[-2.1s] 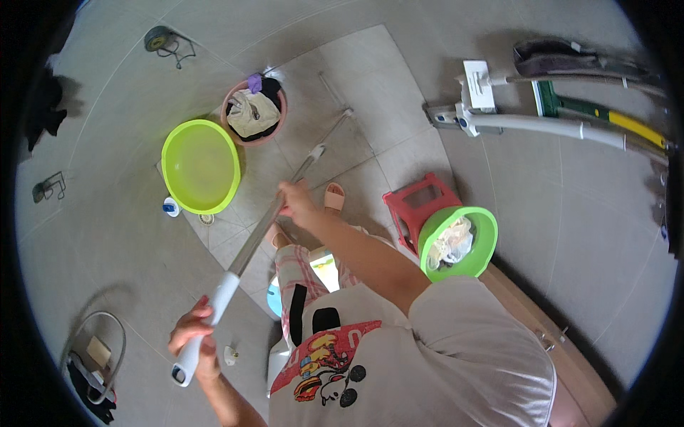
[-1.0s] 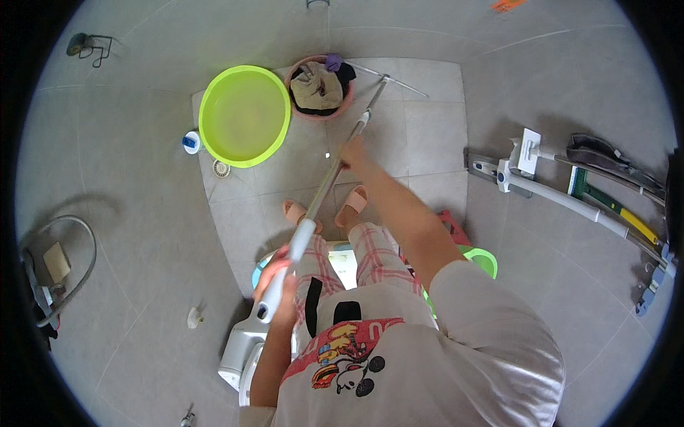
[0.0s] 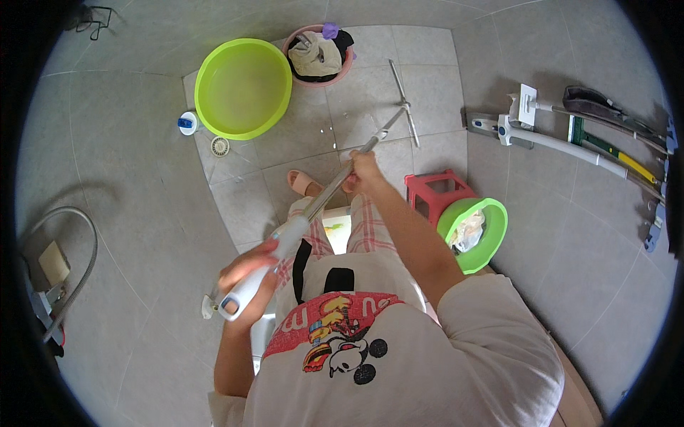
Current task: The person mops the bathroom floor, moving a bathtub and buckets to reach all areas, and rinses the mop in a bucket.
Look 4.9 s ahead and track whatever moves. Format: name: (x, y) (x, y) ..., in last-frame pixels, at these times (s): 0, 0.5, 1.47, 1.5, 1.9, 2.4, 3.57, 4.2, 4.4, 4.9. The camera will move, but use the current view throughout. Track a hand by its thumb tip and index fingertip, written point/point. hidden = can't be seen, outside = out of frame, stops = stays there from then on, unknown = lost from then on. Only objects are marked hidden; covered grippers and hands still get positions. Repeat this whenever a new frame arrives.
floor squeegee mop with white grip: (342, 177) (264, 190) (278, 151) (279, 150) (238, 150) (260, 167) (257, 177) (259, 167) (262, 175) (284, 165)
purple cloth: (330, 31) (330, 31) (330, 31) (330, 31) (330, 31) (330, 31) (330, 31) (344, 34) (348, 39) outside
left hand: (275, 274)/(275, 262) (173, 295)/(169, 288) (210, 200)/(220, 223) (208, 201)/(217, 222) (173, 158)/(183, 164) (244, 167)/(255, 165) (247, 177)/(254, 173) (258, 156)/(261, 156) (259, 158)/(262, 159) (283, 137)/(298, 145)
right hand: (349, 152)/(348, 156) (274, 183)/(274, 185) (305, 133)/(310, 147) (303, 131)/(309, 146) (368, 91)/(370, 96) (380, 66)/(378, 60) (364, 45)/(355, 40) (360, 34)/(357, 31) (365, 31)/(360, 28) outside

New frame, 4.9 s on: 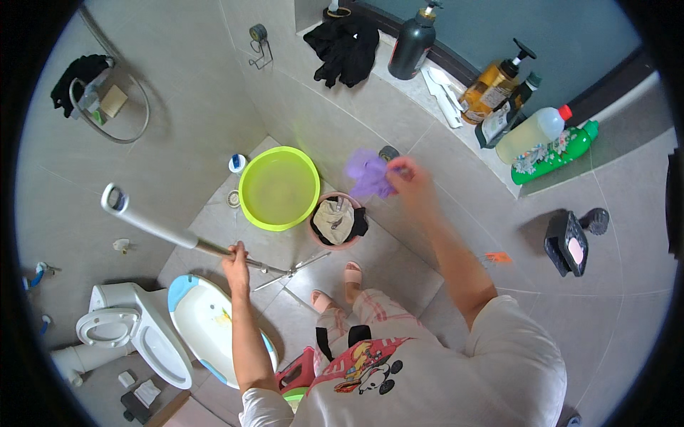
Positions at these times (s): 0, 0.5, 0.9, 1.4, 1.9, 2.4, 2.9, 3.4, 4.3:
floor squeegee mop with white grip: (228, 253) (226, 254) (228, 261) (224, 265) (266, 264) (296, 271) (260, 285) (229, 280) (212, 229)
purple cloth: (369, 174) (418, 78) (400, 83) stops
left hand: (241, 243)/(243, 253) (242, 245)/(242, 258) (242, 250)/(244, 264) (240, 253)/(244, 265) (283, 251)/(288, 256) (324, 260)/(328, 267) (275, 275)/(273, 281) (259, 258)/(253, 259) (230, 217)/(228, 220)
right hand: (390, 175)/(390, 170) (438, 66)/(439, 61) (404, 83)/(410, 69) (409, 73)/(412, 58) (325, 260)/(324, 266) (327, 263)/(318, 263) (258, 284)/(239, 253) (181, 270)/(178, 261) (151, 160)/(162, 160)

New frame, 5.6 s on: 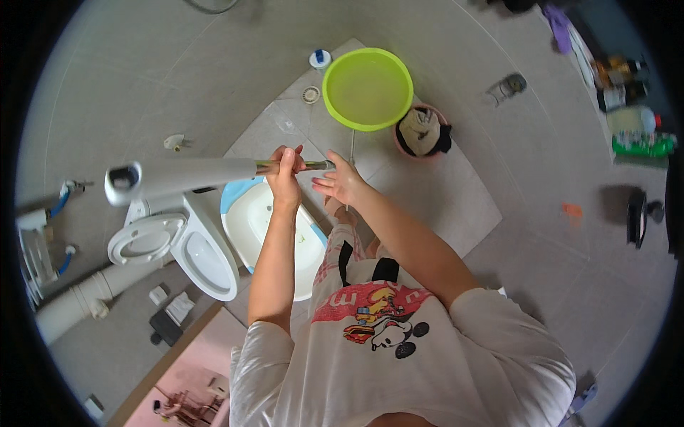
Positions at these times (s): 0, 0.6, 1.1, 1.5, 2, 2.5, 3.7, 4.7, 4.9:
floor squeegee mop with white grip: (289, 167) (334, 172) (286, 151) (229, 134) (222, 136) (212, 134) (218, 109) (271, 52) (290, 25)
left hand: (290, 148)/(294, 159) (321, 162)/(320, 168) (254, 139)/(255, 152) (195, 120)/(192, 132) (183, 123)/(181, 135) (176, 125)/(175, 135) (190, 101)/(191, 109) (303, 66)/(296, 68) (326, 35)/(318, 36)
right hand: (328, 151)/(327, 160) (349, 166)/(347, 169) (313, 148)/(316, 150) (258, 136)/(257, 137) (248, 136)/(248, 139) (240, 134)/(240, 135) (247, 110)/(249, 121) outside outside

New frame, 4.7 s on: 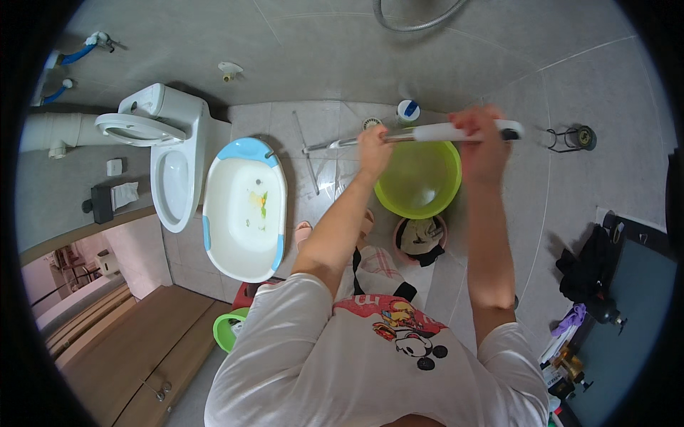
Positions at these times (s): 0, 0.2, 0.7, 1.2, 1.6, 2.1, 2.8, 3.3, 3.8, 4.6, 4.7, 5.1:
floor squeegee mop with white grip: (385, 137) (426, 128) (421, 148) (410, 145) (454, 141) (310, 114) (310, 53) (303, 111) stops
white and blue baby bathtub: (246, 210) (246, 210) (246, 210) (246, 210) (246, 210) (246, 210) (246, 210) (246, 210) (245, 220) (262, 221) (265, 220) (288, 231)
left hand: (392, 140)/(385, 135) (437, 135)/(430, 129) (433, 152)/(425, 145) (425, 151)/(419, 143) (472, 151)/(467, 142) (367, 112)/(343, 99) (260, 226)/(258, 227) (260, 252)/(264, 256) (279, 272)/(285, 283) (309, 259)/(316, 263) (317, 256)/(325, 259) (351, 253)/(358, 253)
right hand: (473, 113)/(476, 124) (531, 112)/(534, 127) (538, 142)/(541, 160) (522, 116)/(524, 132) (578, 141)/(577, 156) (352, 12)/(351, 21) outside (282, 129)/(290, 126) (257, 132)/(269, 124) (237, 133)/(251, 123) (234, 136)/(246, 125) (233, 162)/(242, 152)

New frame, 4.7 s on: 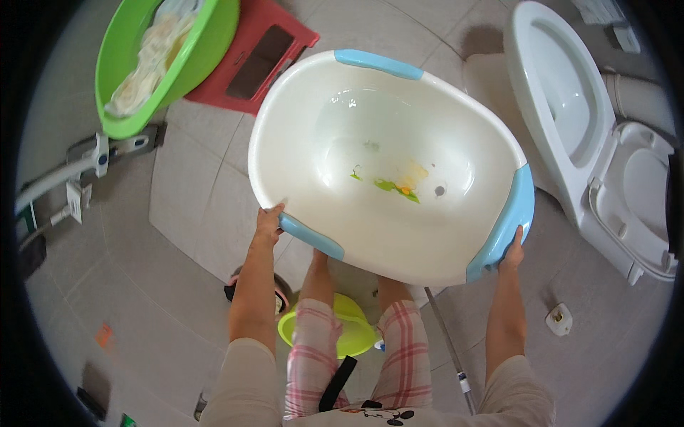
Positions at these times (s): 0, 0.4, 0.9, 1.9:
white and blue baby bathtub: (389, 168) (346, 191) (257, 211) (192, 215)
left hand: (283, 203)/(274, 203) (269, 244)/(265, 243) (234, 277)/(236, 279) (188, 282)/(195, 275)
right hand: (520, 227)/(511, 234) (504, 216)/(498, 219) (378, 168)/(390, 168) (216, 116)/(226, 112)

